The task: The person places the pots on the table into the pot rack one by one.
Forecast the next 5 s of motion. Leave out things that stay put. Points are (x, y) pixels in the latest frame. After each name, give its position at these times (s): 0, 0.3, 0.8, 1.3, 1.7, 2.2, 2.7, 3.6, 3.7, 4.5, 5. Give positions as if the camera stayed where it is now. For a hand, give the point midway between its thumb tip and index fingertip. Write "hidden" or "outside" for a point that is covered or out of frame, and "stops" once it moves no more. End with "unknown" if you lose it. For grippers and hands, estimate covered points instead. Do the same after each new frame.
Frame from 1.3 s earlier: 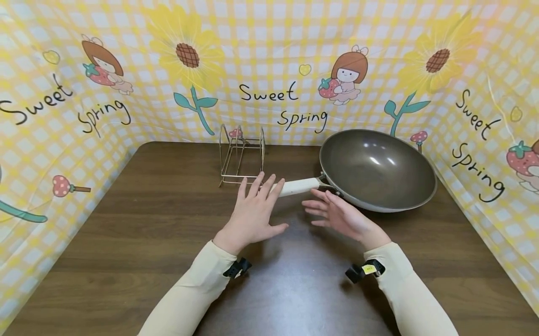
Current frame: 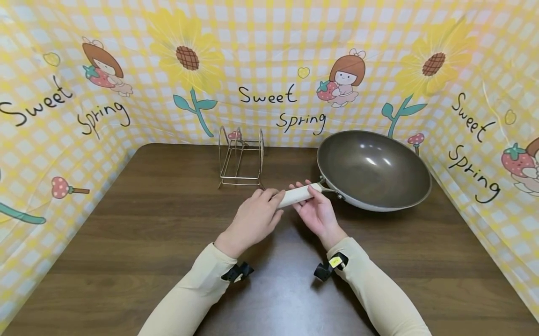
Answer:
white wok with dark interior: (372, 173) (371, 172) (369, 171) (367, 170) (366, 170) (367, 160) (370, 144) (374, 114) (374, 111) (338, 91) (323, 81)
left hand: (274, 201) (276, 204) (281, 220) (287, 229) (293, 233) (293, 242) (288, 250) (280, 256) (279, 256) (268, 254) (251, 255)
right hand: (298, 184) (300, 188) (302, 194) (305, 199) (307, 201) (308, 203) (303, 205) (298, 200) (298, 201) (275, 198) (257, 198)

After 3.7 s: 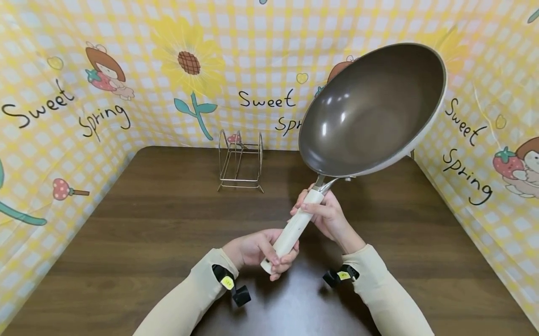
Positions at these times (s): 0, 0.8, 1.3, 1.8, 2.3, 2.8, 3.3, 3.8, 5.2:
white wok with dark interior: (370, 115) (335, 95) (320, 86) (287, 84) (264, 82) (280, 83) (259, 85) (246, 88) (239, 91)
left hand: (278, 256) (268, 253) (250, 254) (231, 255) (220, 254) (215, 251) stops
right hand: (296, 201) (274, 199) (256, 198) (236, 196) (222, 200) (224, 193) (220, 194) (214, 195) (216, 189)

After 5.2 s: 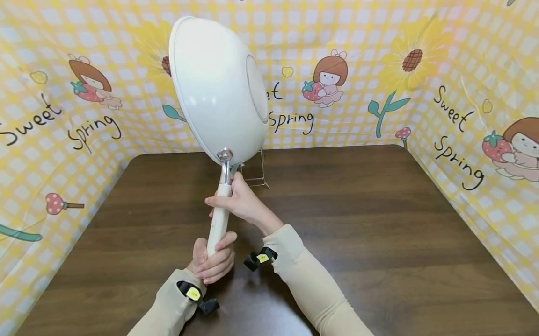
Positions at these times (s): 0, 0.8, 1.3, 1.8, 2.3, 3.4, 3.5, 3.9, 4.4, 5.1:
white wok with dark interior: (221, 93) (222, 94) (226, 102) (235, 112) (239, 117) (237, 124) stops
left hand: (204, 254) (209, 252) (213, 255) (217, 259) (218, 261) (223, 264) (225, 265) (229, 265) (238, 255) (243, 260)
right hand: (206, 192) (211, 192) (215, 196) (219, 200) (222, 200) (223, 207) (223, 208) (223, 208) (224, 207) (228, 211)

